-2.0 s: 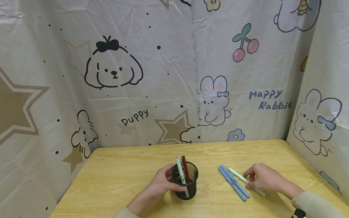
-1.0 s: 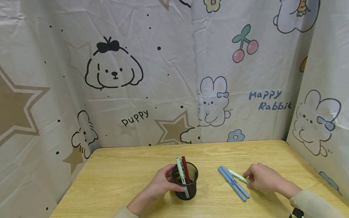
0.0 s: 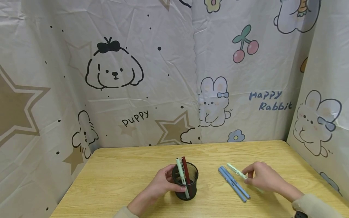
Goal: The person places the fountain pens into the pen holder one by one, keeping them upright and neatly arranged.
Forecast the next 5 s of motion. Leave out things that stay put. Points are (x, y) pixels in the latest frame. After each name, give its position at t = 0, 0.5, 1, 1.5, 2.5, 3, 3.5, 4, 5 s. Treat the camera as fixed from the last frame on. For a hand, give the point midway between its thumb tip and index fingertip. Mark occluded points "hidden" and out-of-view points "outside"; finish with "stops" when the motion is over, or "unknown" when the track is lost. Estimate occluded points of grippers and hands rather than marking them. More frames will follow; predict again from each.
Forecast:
mint green fountain pen: (245, 177) (242, 178) (237, 175) (229, 174) (218, 171) (210, 166) (203, 161) (192, 159) (182, 168)
right hand: (240, 176) (237, 177) (231, 175) (224, 173) (214, 169) (207, 166) (200, 161) (189, 160) (178, 169)

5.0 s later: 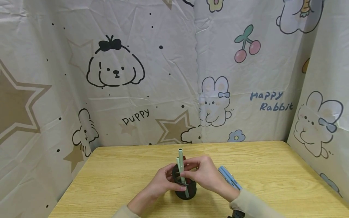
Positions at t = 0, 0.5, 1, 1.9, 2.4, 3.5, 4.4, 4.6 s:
mint green fountain pen: (182, 168) (182, 170) (181, 176) stops
blue fountain pen: (234, 181) (234, 181) (234, 181) (234, 181) (234, 181) (242, 182) stops
right hand: (179, 168) (179, 169) (188, 164) (231, 172) (233, 178) (238, 181) stops

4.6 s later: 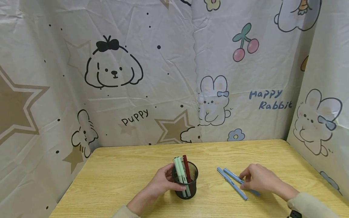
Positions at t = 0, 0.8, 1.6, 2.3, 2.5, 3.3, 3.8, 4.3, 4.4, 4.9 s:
blue fountain pen: (242, 182) (242, 182) (242, 182) (243, 181) (242, 181) (239, 178) (234, 176) (228, 173) (226, 173) (218, 170)
right hand: (237, 182) (237, 183) (237, 181) (238, 181) (238, 180) (234, 176) (230, 174) (224, 171) (222, 171) (214, 169)

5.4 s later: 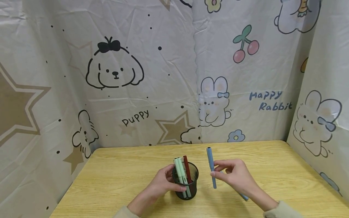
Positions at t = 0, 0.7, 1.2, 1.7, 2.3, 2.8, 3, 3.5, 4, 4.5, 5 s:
blue fountain pen: (212, 168) (206, 161) (201, 157) (196, 158) (192, 161) (191, 163) (191, 164) (189, 167) (182, 182) stops
right hand: (209, 167) (203, 161) (198, 157) (193, 157) (190, 161) (189, 162) (189, 164) (187, 166) (200, 164) (218, 168) (226, 175)

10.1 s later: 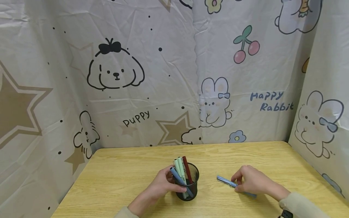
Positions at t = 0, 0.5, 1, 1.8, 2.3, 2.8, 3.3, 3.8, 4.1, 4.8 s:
blue fountain pen: (237, 187) (237, 186) (237, 186) (235, 185) (233, 183) (231, 181) (229, 180) (224, 176) (221, 174) (214, 169)
right hand: (230, 185) (231, 186) (230, 185) (229, 183) (227, 179) (226, 177) (224, 175) (220, 172) (217, 171) (211, 168)

